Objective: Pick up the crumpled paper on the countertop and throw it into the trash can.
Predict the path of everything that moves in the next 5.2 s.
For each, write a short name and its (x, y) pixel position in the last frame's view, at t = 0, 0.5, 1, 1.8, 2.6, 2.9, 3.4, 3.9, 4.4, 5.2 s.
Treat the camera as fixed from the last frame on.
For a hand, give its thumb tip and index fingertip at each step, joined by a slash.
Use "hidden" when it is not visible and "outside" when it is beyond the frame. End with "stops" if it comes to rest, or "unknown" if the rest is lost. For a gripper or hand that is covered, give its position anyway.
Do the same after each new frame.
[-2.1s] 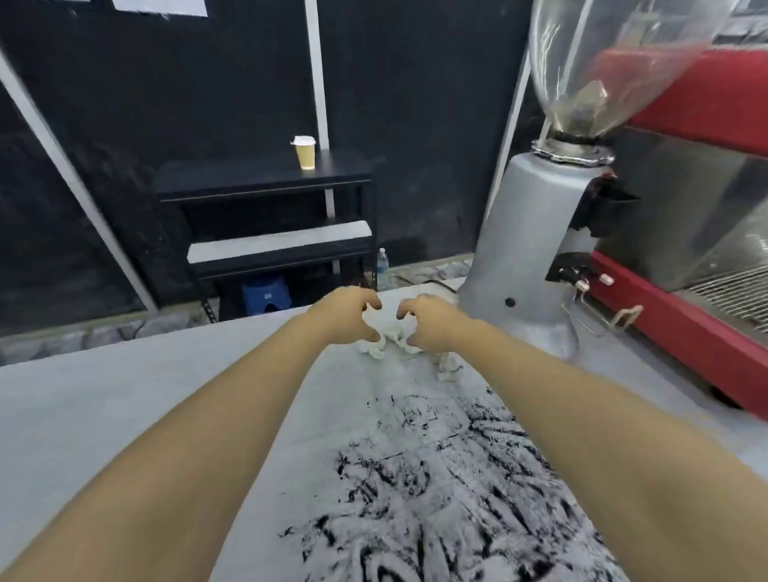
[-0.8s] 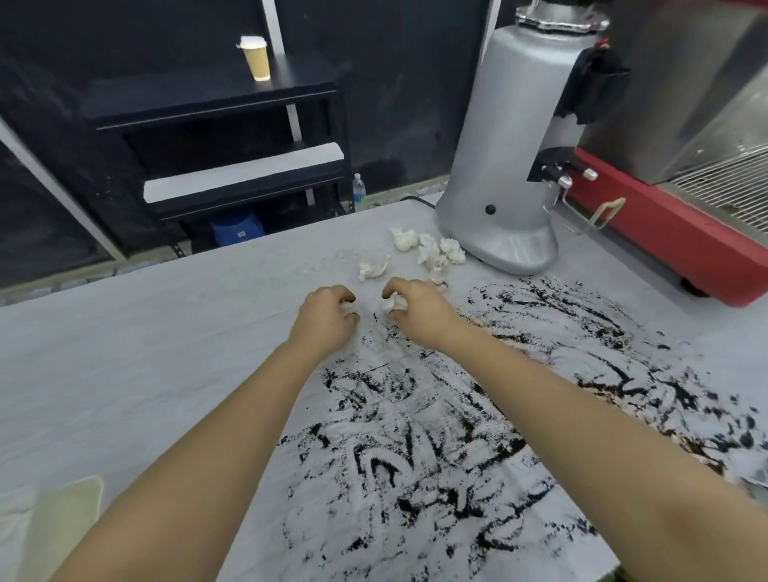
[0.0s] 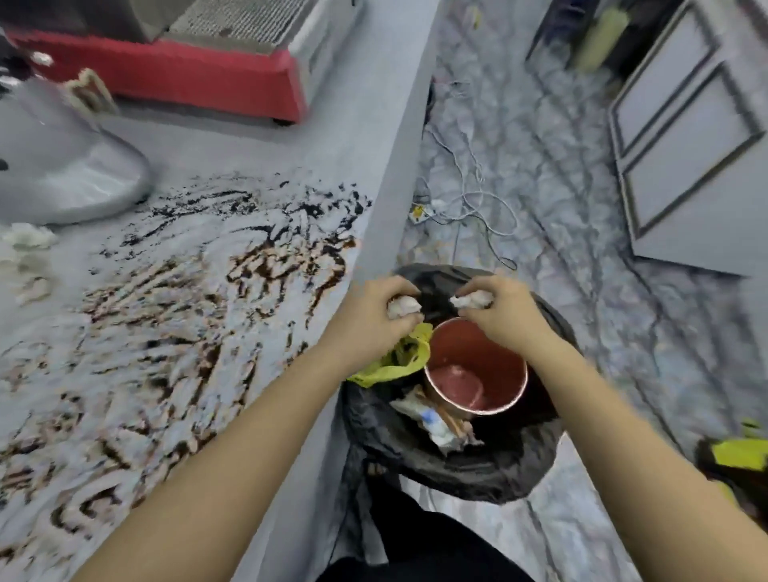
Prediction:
crumpled white paper: (403, 307) (469, 361) hidden hidden hidden hidden (450, 353) hidden hidden hidden
crumpled white paper: (473, 300) (483, 377) hidden hidden hidden hidden (471, 364) hidden hidden hidden
crumpled white paper: hidden hidden hidden hidden outside (78, 332) (425, 307) (477, 356) (463, 337) hidden
crumpled white paper: (32, 289) hidden hidden hidden hidden (172, 294) (485, 323) (485, 361) (480, 355) hidden
left hand: (421, 315)/(418, 294) (475, 384)/(465, 340) (431, 350)/(426, 326) outside outside/(3, 343) (125, 320)/(124, 311) (445, 316)/(438, 311) (475, 368)/(473, 354) (465, 357)/(466, 329) (55, 322)/(30, 312)
right hand: (462, 314)/(460, 303) (483, 392)/(492, 357) (443, 344)/(445, 331) outside (60, 318)/(40, 326) (155, 306)/(141, 302) (474, 333)/(469, 323) (476, 373)/(484, 353) (483, 364)/(478, 342) (55, 306)/(49, 281)

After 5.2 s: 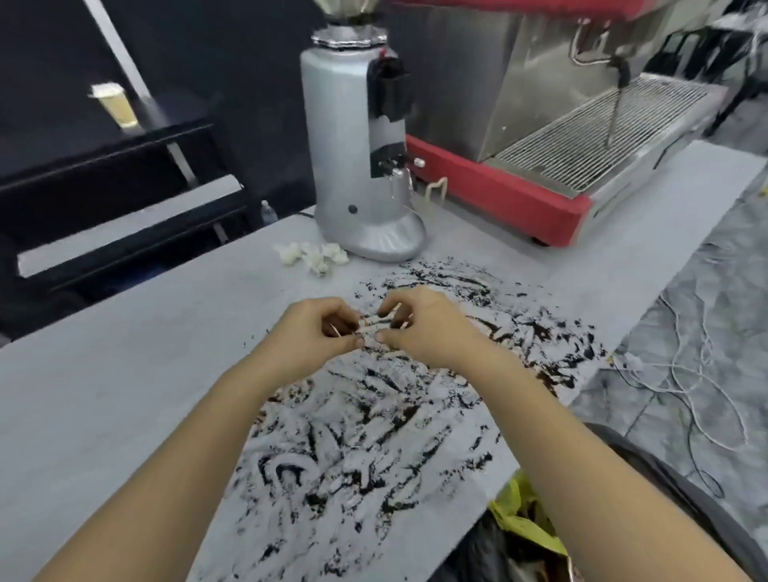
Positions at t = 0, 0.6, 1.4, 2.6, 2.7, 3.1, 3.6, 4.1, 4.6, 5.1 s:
crumpled white paper: (287, 252) (287, 252) (308, 333) outside outside outside hidden hidden hidden hidden
crumpled white paper: (317, 265) (317, 265) (362, 337) outside outside outside hidden hidden hidden hidden
crumpled white paper: (310, 252) (310, 252) (310, 252) (310, 252) (310, 252) (310, 252) (310, 252) (310, 252) (313, 287) (393, 367)
crumpled white paper: (335, 253) (335, 253) (335, 253) (335, 253) (335, 253) (335, 253) (335, 253) (340, 271) (345, 290) (430, 381)
left hand: (367, 345)/(360, 331) (310, 273)/(307, 237) (327, 337)/(327, 325) outside outside outside/(625, 548) (394, 362)/(392, 346) (334, 275)/(316, 238) (318, 295)/(323, 289) (400, 378)/(399, 364)
right hand: (376, 337)/(381, 317) (331, 290)/(327, 272) (359, 344)/(354, 336) outside outside outside/(651, 563) (404, 350)/(407, 331) (351, 277)/(338, 247) (353, 288)/(348, 288) (437, 385)/(430, 380)

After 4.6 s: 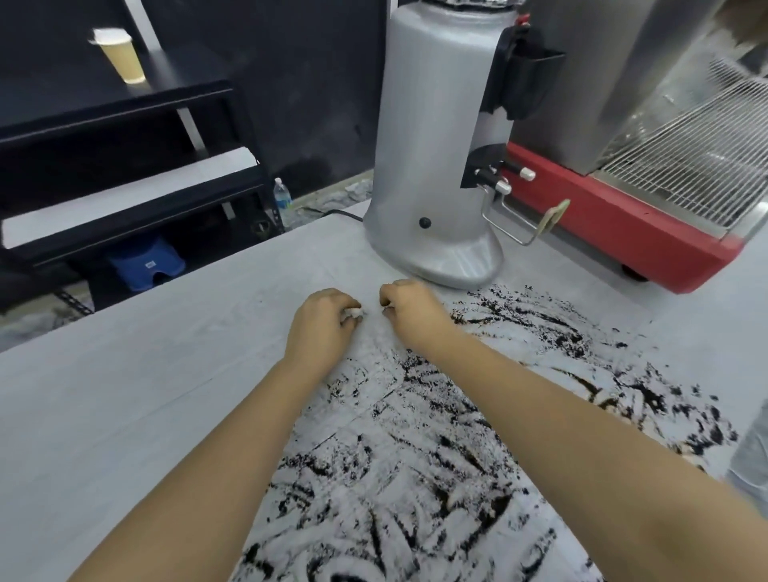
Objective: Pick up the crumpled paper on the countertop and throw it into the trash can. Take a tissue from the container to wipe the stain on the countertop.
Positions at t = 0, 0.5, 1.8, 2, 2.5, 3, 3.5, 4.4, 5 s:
crumpled white paper: (355, 313) (475, 435) outside outside outside hidden hidden hidden hidden
crumpled white paper: (385, 308) (510, 449) outside outside outside hidden hidden hidden hidden
left hand: (353, 315)/(358, 307) (476, 447)/(474, 429) outside outside outside outside outside outside outside
right hand: (396, 308)/(389, 307) (520, 455)/(511, 449) outside outside outside outside outside outside outside

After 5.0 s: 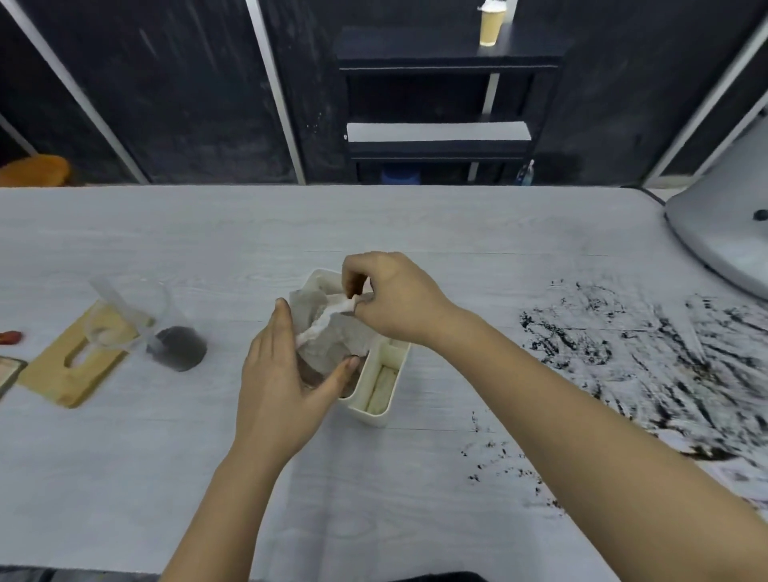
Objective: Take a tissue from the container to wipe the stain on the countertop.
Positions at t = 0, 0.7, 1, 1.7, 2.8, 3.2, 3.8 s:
white tissue: (332, 322) (458, 286) (612, 314) (703, 353) (592, 234) (597, 211) (597, 298)
left hand: (356, 358)/(281, 297) (484, 316)/(421, 179) (564, 305)/(585, 283) (671, 359)/(662, 350) (579, 237)/(579, 233) (580, 208)/(589, 207) (576, 294)/(594, 291)
right hand: (359, 302)/(350, 297) (508, 275)/(465, 249) (655, 324)/(657, 311) (732, 376)/(733, 351) (598, 239)/(605, 239) (613, 216)/(602, 216) (615, 312)/(602, 302)

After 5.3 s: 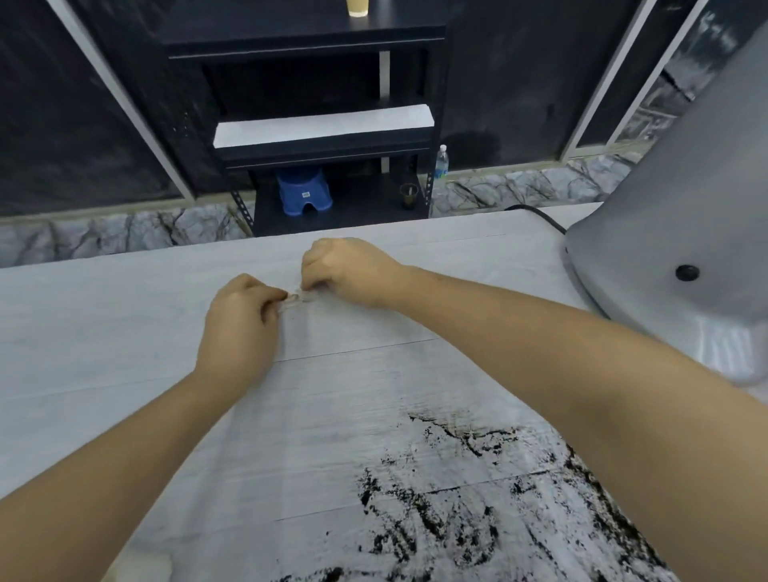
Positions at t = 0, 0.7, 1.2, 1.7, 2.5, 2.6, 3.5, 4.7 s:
white tissue: (294, 296) (510, 337) (315, 369) (532, 427) (349, 443) (417, 469) (239, 554) outside
left hand: (266, 304)/(282, 295) (481, 384)/(498, 368) (287, 395)/(297, 375) (511, 482)/(526, 443) (312, 477)/(323, 452) (392, 520)/(405, 482) outside outside
right hand: (330, 283)/(316, 289) (530, 324)/(515, 328) (336, 356)/(331, 358) (545, 415)/(534, 409) (364, 431)/(360, 426) (425, 453)/(423, 445) (249, 514)/(232, 520) outside

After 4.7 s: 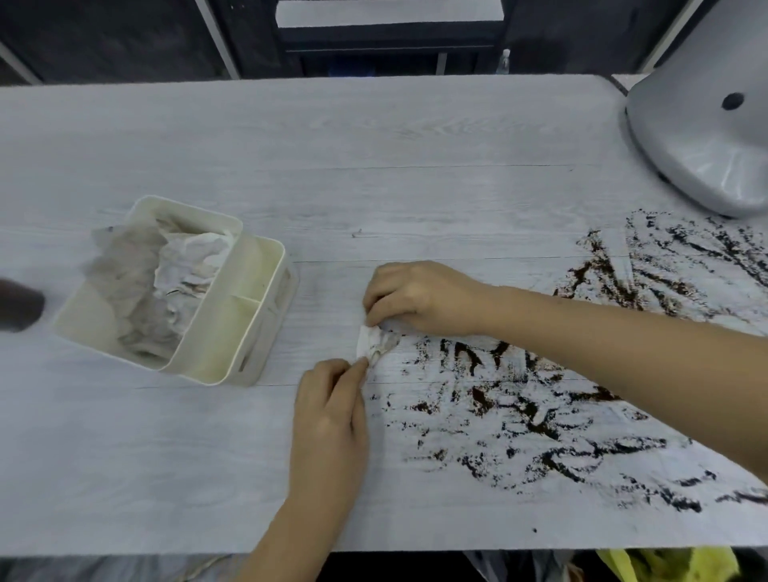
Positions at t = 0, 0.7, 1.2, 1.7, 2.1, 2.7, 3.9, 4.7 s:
white tissue: (374, 342) (351, 377) (443, 403) (461, 408) (494, 428) (538, 358) (505, 265) (586, 287)
left hand: (352, 389)/(358, 359) (326, 417)/(336, 394) (428, 449)/(430, 423) (441, 453)/(452, 426) (482, 485)/(492, 451) (522, 400)/(532, 376) (489, 294)/(495, 276) (556, 336)/(576, 310)
right hand: (380, 323)/(371, 323) (368, 342)/(357, 348) (443, 377)/(432, 378) (475, 368)/(459, 373) (495, 400)/(484, 402) (555, 326)/(536, 331) (523, 245)/(506, 248) (597, 267)/(584, 265)

